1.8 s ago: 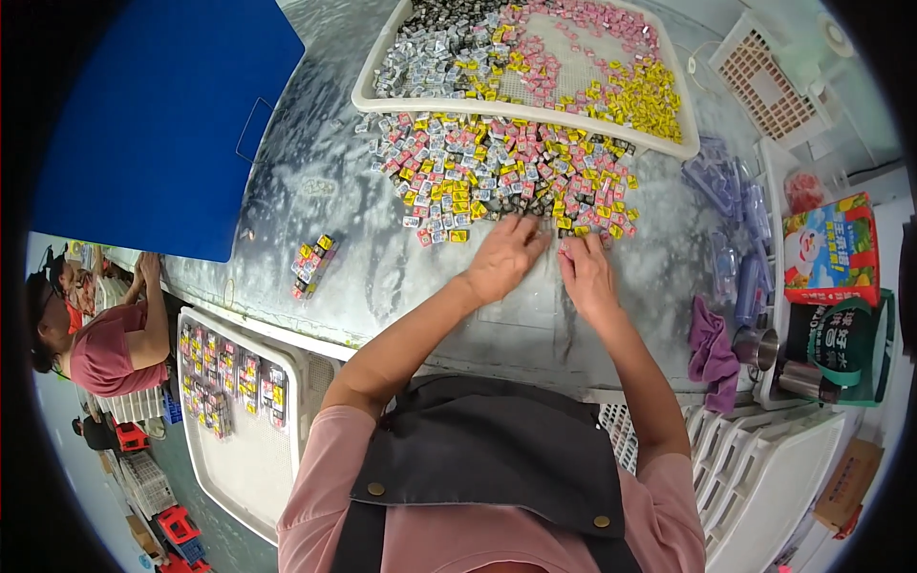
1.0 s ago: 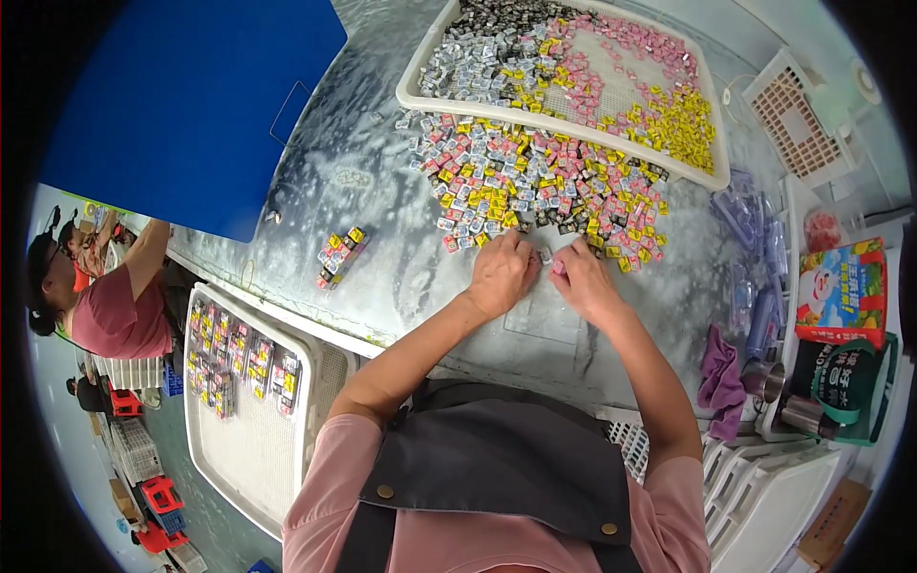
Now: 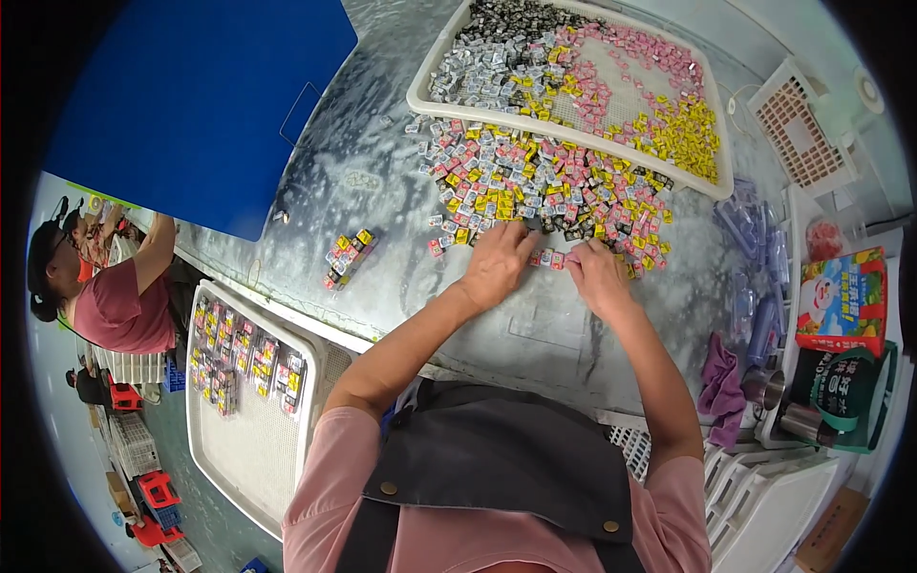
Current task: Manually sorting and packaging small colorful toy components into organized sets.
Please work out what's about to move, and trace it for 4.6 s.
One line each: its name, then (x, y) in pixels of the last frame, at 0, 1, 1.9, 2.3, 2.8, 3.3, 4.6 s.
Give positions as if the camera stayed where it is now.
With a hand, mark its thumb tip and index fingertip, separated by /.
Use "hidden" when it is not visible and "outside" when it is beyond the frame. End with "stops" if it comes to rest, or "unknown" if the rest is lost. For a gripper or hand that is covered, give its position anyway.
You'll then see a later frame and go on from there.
left hand: (520, 254)/(534, 235) (520, 274)/(528, 244) (509, 274)/(511, 250) (512, 251)/(514, 232) (513, 253)/(515, 238) (515, 268)/(516, 247) (527, 277)/(536, 257)
right hand: (569, 269)/(573, 258) (577, 245)/(582, 233) (571, 284)/(575, 261) (569, 276)/(573, 258) (569, 276)/(572, 256) (560, 277)/(566, 255) (553, 282)/(551, 258)

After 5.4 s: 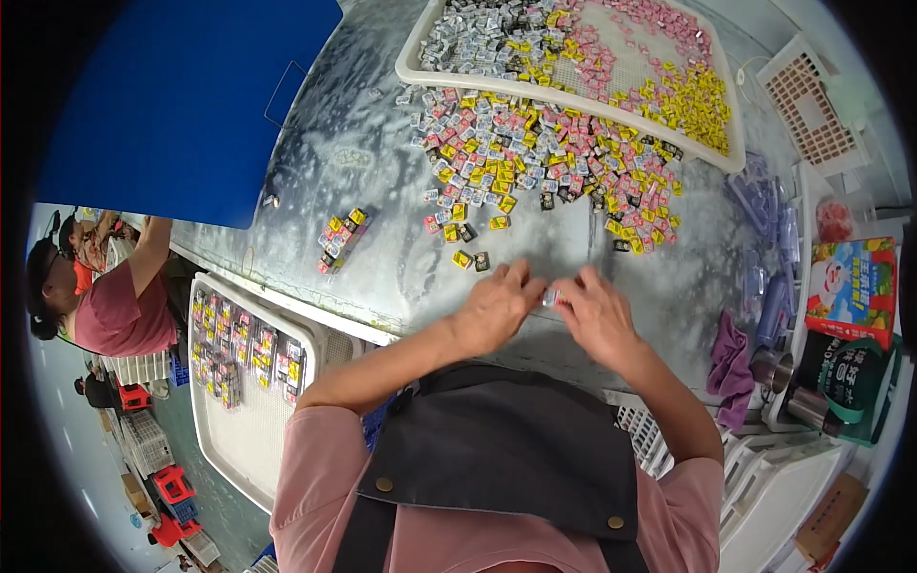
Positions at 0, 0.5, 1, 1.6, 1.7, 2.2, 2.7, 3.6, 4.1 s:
row of pink, grey and black toy blocks: (549, 297) (554, 305) (556, 300) (550, 298) (551, 299) (561, 305) (559, 311) (537, 311) (537, 311)
small black toy block: (620, 245) (620, 245) (620, 245) (620, 245) (620, 245) (620, 245) (620, 245) (605, 255) (598, 242)
small black toy block: hidden hidden hidden hidden hidden hidden hidden (546, 203) (540, 241)
left hand: (534, 300)/(539, 282) (518, 316)/(535, 293) (522, 307)/(538, 290) (527, 302)/(530, 287) (527, 302)/(530, 289) (541, 339)/(559, 296) (549, 332)/(564, 291) (542, 241)/(548, 215) (535, 250)/(542, 232)
right hand: (559, 308)/(559, 288) (579, 323)/(577, 305) (577, 319)/(576, 305) (573, 322)/(569, 301) (576, 322)/(573, 303) (560, 352)/(572, 307) (585, 308)/(590, 282) (605, 268)/(610, 247) (599, 247)/(600, 229)

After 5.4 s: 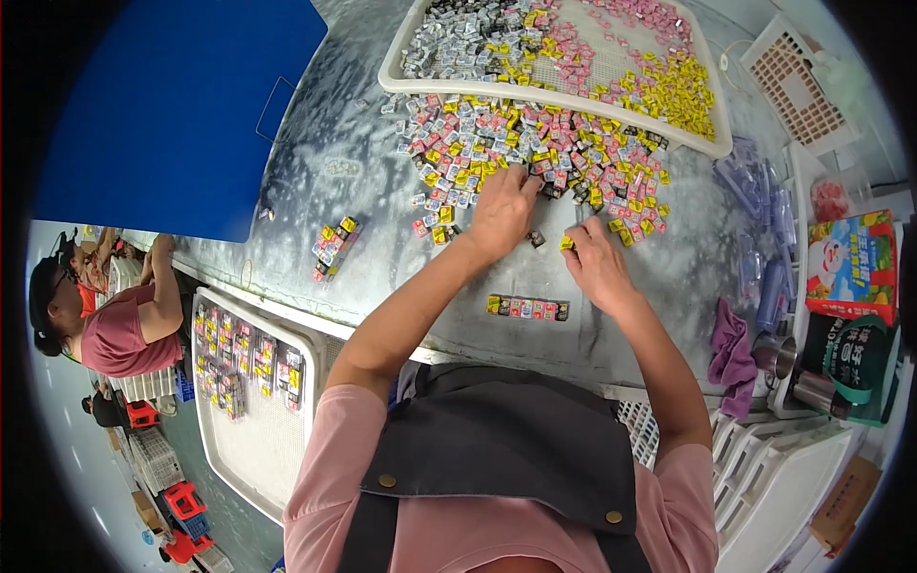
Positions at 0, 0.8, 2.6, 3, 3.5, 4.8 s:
row of pink, grey and black toy blocks: (529, 308) (529, 308) (529, 308) (537, 308) (359, 250) (337, 248)
clear plastic blister tray: (529, 301) (529, 301) (529, 301) (514, 308) (327, 251) (333, 246)
small yellow toy block: (567, 242) (550, 260) (530, 288) (539, 290) (357, 230) hidden
small black toy block: hidden (560, 263) (544, 290) (552, 290) (365, 222) hidden
left hand: (528, 202)/(537, 184) (515, 263)/(524, 241) (508, 312)/(512, 284) (493, 300)/(488, 291) (329, 273)/(328, 268) (453, 295)/(419, 257)
right hand: (568, 253)/(570, 236) (553, 266)/(556, 251) (554, 311)/(561, 278) (579, 305)/(580, 301) (399, 210)/(400, 210) (583, 271)/(576, 263)

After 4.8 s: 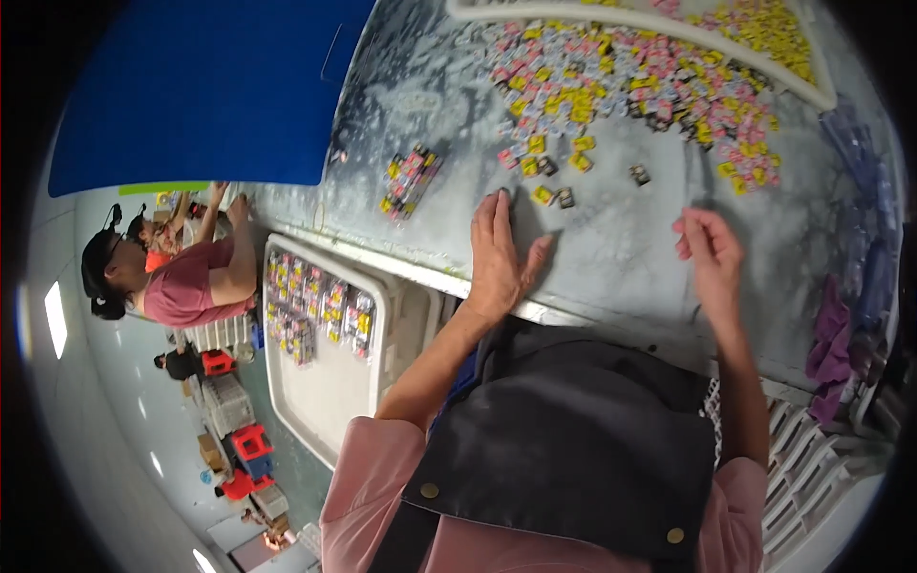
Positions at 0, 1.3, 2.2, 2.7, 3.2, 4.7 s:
clear plastic blister tray: hidden (844, 233) (628, 253) stops
small black toy block: (639, 175) (639, 175) (639, 175) (631, 154) hidden hidden
right hand: (687, 222)/(680, 212) (832, 258)/(837, 254) (646, 258)/(650, 242) (628, 164)/(630, 145) (621, 153)/(619, 133) (631, 173)/(617, 146)

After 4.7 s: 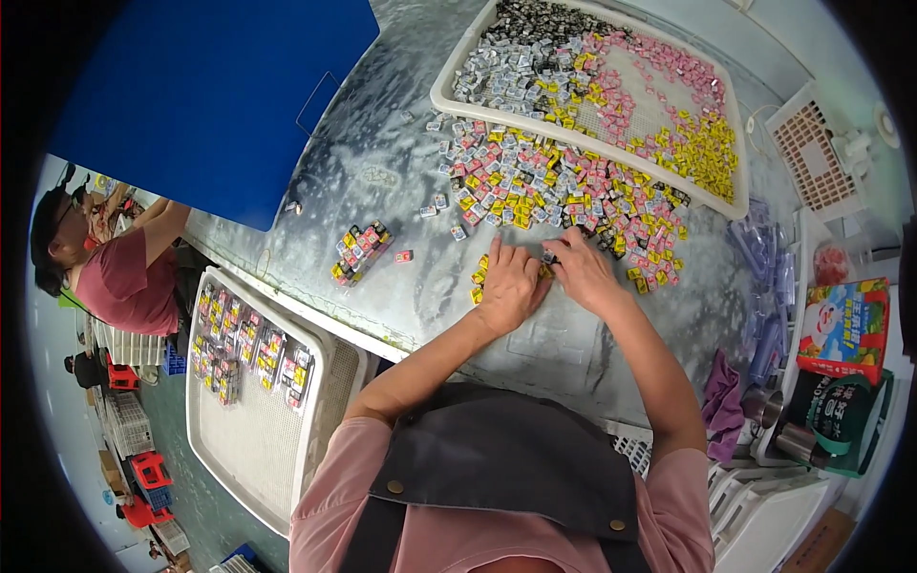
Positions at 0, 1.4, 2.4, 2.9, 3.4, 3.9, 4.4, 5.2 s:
row of yellow, grey and black toy blocks: (547, 264) (554, 264) (571, 266) (552, 263) stops
left hand: (544, 281)/(538, 263) (532, 270)/(536, 250) (568, 240)/(571, 232) (513, 231)/(519, 226) (517, 260)/(515, 243) (519, 269)/(522, 253) (522, 271)/(525, 252) (525, 270)/(530, 252)
right hand: (556, 268)/(548, 244) (584, 235)/(593, 222) (579, 277)/(586, 267) (577, 269)/(585, 253) (577, 272)/(581, 249) (615, 233)/(621, 221) (594, 249)/(600, 244) (572, 281)/(573, 249)

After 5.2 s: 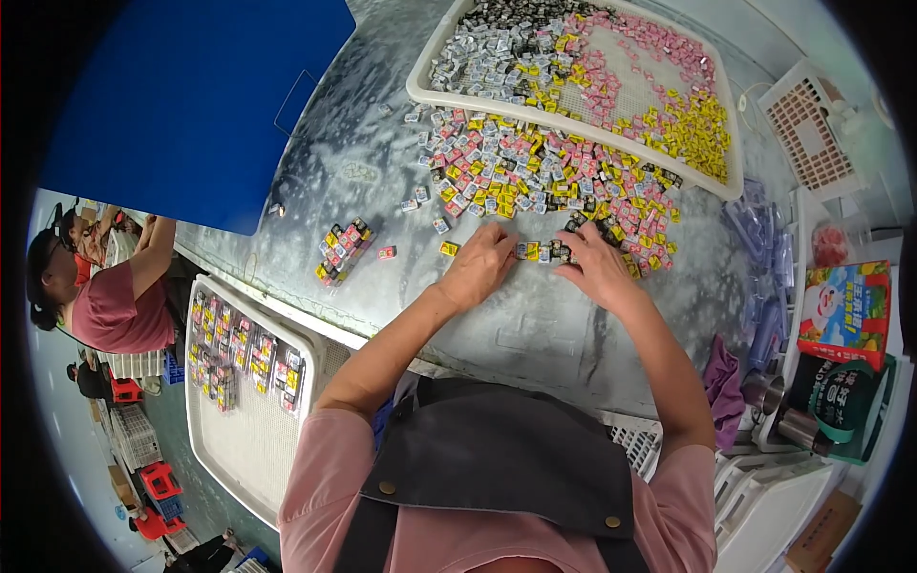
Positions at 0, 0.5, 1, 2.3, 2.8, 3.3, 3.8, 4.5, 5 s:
row of yellow, grey and black toy blocks: (540, 252) (536, 254) (540, 261) (535, 339) hidden hidden hidden hidden (515, 347)
left hand: (513, 261)/(517, 242) (519, 261)/(527, 239) (524, 265)/(531, 245) (517, 342)/(525, 325) (541, 342)/(537, 332) (538, 334)/(530, 327) (535, 329)/(525, 326) (509, 358)/(509, 346) (506, 359)/(512, 346)
right hand: (562, 270)/(561, 237) (550, 268)/(547, 245) (555, 273)/(550, 252) (550, 353)/(544, 331) (569, 343)/(560, 324) (556, 320)/(537, 306) (562, 318)/(550, 307) (531, 379)/(520, 343) (522, 363)/(517, 336)

